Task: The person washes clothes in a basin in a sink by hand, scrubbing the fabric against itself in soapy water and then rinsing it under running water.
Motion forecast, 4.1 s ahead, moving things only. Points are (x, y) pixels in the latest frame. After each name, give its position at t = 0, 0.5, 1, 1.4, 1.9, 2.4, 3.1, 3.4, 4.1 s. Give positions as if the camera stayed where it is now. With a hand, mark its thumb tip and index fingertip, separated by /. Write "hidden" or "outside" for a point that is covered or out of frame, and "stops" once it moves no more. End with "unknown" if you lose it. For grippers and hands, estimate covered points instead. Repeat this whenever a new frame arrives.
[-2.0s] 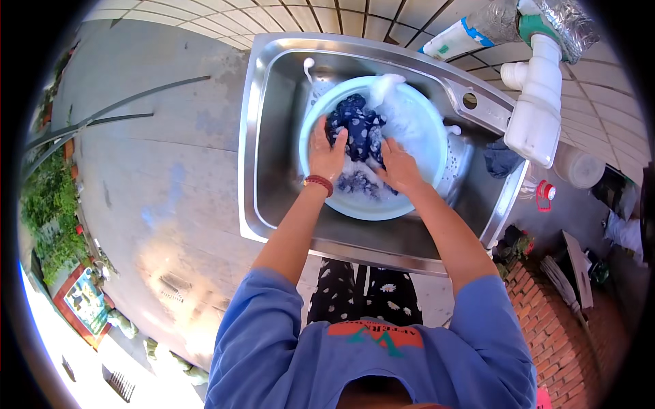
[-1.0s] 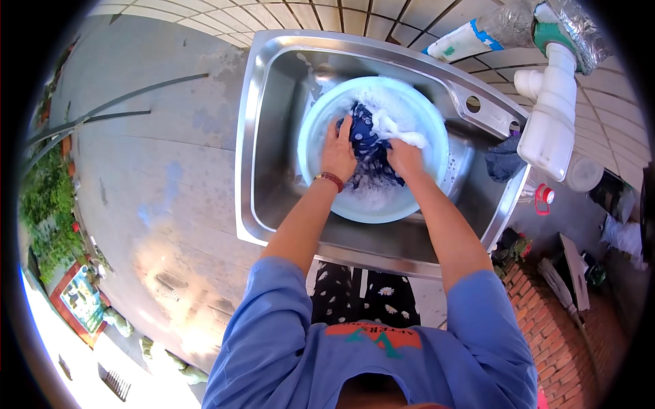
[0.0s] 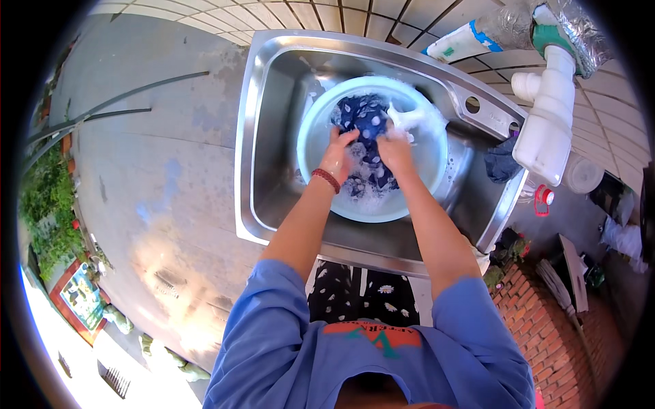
navy floral patterned garment: (365, 135) (362, 147) (347, 141) (362, 145) (349, 139) (365, 132) (360, 147) (365, 144) (421, 199)
left hand: (354, 131)/(354, 122) (331, 119)/(343, 119) (322, 113)/(355, 117) (346, 122)/(344, 120) (328, 113)/(356, 116) (350, 139)/(328, 124) (343, 119)/(349, 124) (358, 147)/(352, 124) (365, 165)/(374, 140)
right hand: (377, 134)/(382, 127) (384, 116)/(388, 129) (349, 165)/(352, 158) (385, 117)/(387, 123) (342, 164)/(351, 157) (388, 133)/(395, 122) (364, 123)/(369, 125) (393, 140)/(376, 151) (428, 246)/(427, 170)

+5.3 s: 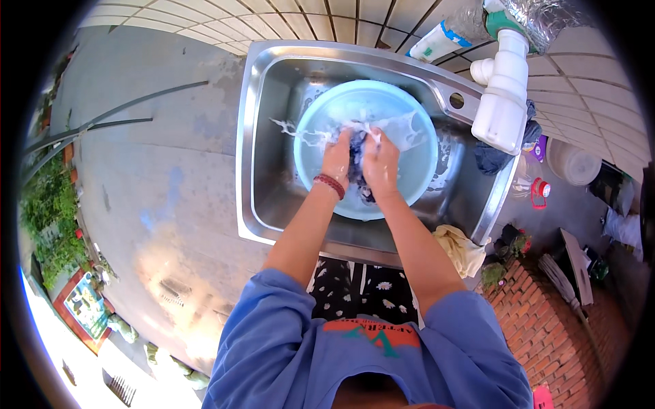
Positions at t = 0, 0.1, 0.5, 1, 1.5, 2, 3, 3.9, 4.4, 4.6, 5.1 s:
navy floral patterned garment: (358, 162) (367, 158) (361, 150) (362, 157) (348, 142) (360, 139) (359, 141) (360, 155) (384, 189) (400, 198) (373, 168)
left hand: (349, 124)/(358, 130) (346, 128)/(353, 130) (338, 135)/(342, 129) (340, 130)/(352, 133) (330, 118)/(353, 124) (346, 135)/(327, 123) (339, 154)/(333, 129) (344, 178)/(350, 160) (348, 188)/(354, 166) (348, 183)/(350, 154) (356, 182)/(360, 163)
right hand: (370, 134)/(370, 133) (381, 132)/(382, 129) (378, 156)/(379, 142) (379, 130)/(381, 132) (343, 172)/(352, 160) (389, 137)/(406, 119) (373, 160)/(370, 140) (382, 166)/(391, 142) (377, 219)/(385, 194) (394, 238)/(410, 200) (360, 195)/(368, 181)

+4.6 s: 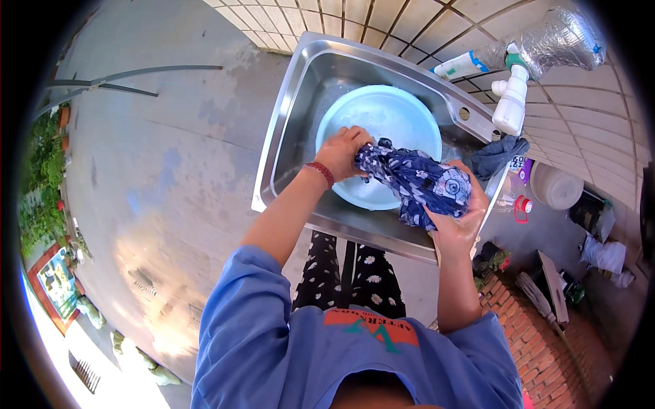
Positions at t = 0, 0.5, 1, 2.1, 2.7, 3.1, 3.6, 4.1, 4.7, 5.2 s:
navy floral patterned garment: (418, 182) (390, 159) (386, 148) (373, 154) (377, 144) (373, 143) (374, 139) (372, 144) (372, 157) (374, 155)
left hand: (364, 172)/(370, 146) (369, 173)/(374, 157) (356, 171)/(348, 133) (364, 130)/(359, 120) (356, 127)/(347, 125) (367, 116)/(379, 126) (356, 133)/(343, 122) (357, 118)/(376, 122) (362, 138)/(355, 124) (353, 124)/(360, 131)
right hand: (424, 202)/(436, 173) (384, 176)/(389, 166) (393, 176)/(404, 164) (382, 140)/(385, 137) (396, 138)/(408, 129) (367, 152)/(372, 146) (398, 138)/(404, 130) (357, 161)/(361, 157) (386, 138)/(393, 137) (391, 114)/(389, 122)

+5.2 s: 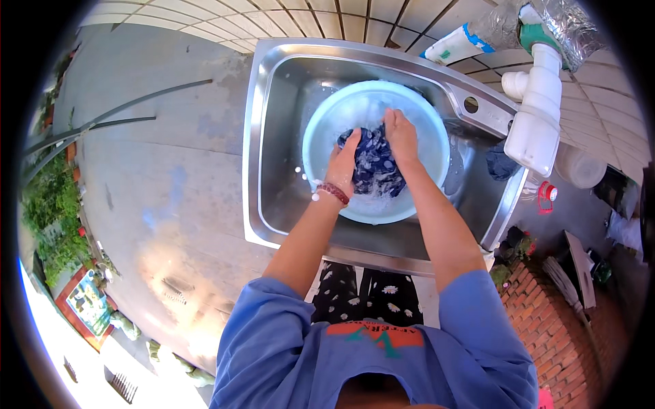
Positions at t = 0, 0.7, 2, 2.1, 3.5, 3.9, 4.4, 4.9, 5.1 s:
navy floral patterned garment: (372, 161) (361, 157) (371, 153) (370, 152) (371, 155) (371, 156) (372, 151) (357, 142) (367, 152)
left hand: (342, 131)/(355, 134) (345, 128)/(364, 131) (349, 131)/(343, 128) (347, 128)/(347, 128) (363, 136)/(363, 129) (351, 116)/(340, 121) (352, 133)/(351, 134) (342, 111)/(368, 119) (363, 127)/(374, 128)
right hand: (385, 112)/(386, 120) (345, 164)/(351, 161) (381, 142)/(395, 119) (376, 137)/(393, 113) (387, 121)/(390, 133) (389, 134)/(389, 127) (393, 127)/(396, 129) (365, 171)/(364, 164) (374, 128)/(377, 131)

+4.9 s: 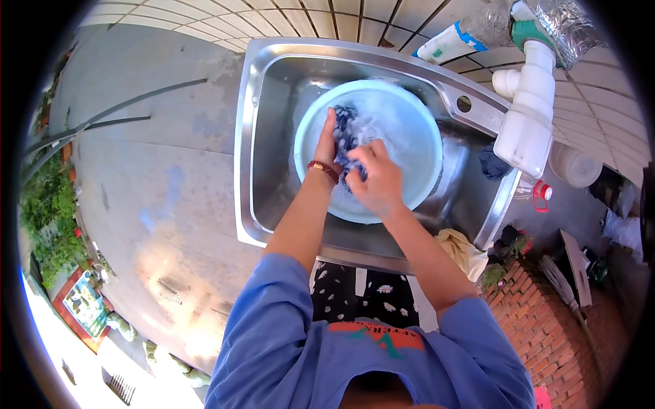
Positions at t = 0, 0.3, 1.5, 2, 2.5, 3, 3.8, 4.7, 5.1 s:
navy floral patterned garment: (349, 141) (359, 151) (355, 139) (350, 151) (364, 148) (360, 155) (351, 165) (356, 153) (349, 171)
left hand: (334, 110)/(360, 118) (355, 127)/(366, 127) (340, 129)/(320, 122) (341, 132)/(355, 125) (352, 128)/(339, 121) (347, 133)/(349, 133) (345, 143)/(353, 140) (338, 156)/(335, 123) (347, 137)/(360, 138)
right hand: (357, 170)/(355, 164) (366, 128)/(369, 130) (379, 157)/(380, 147) (348, 144)/(355, 142) (385, 151)/(391, 149) (370, 126)/(373, 135) (355, 138)/(362, 145) (380, 149)/(391, 127) (351, 157)/(362, 146)

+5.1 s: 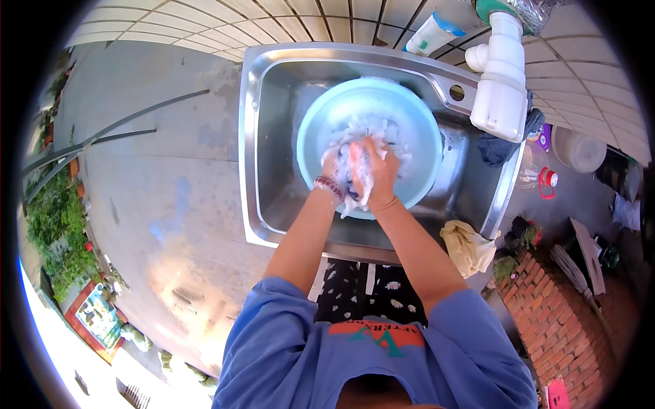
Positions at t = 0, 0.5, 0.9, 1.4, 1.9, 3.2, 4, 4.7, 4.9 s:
navy floral patterned garment: (351, 169) (360, 151) (357, 148) (358, 144) (356, 166) (377, 163) (359, 132) (360, 148) (353, 138)
left hand: (347, 136)/(360, 136) (342, 138)/(333, 130) (353, 131)/(367, 125) (345, 157)/(333, 131) (349, 134)/(367, 129) (378, 191)/(377, 170) (351, 138)/(326, 123) (340, 137)/(351, 139) (332, 131)/(327, 138)
right hand: (352, 154)/(361, 143) (380, 149)/(381, 129) (344, 178)/(350, 168) (385, 152)/(383, 126) (360, 135)/(360, 134) (374, 141)/(379, 134) (380, 153)/(390, 136) (377, 124)/(377, 128) (377, 155)/(384, 140)

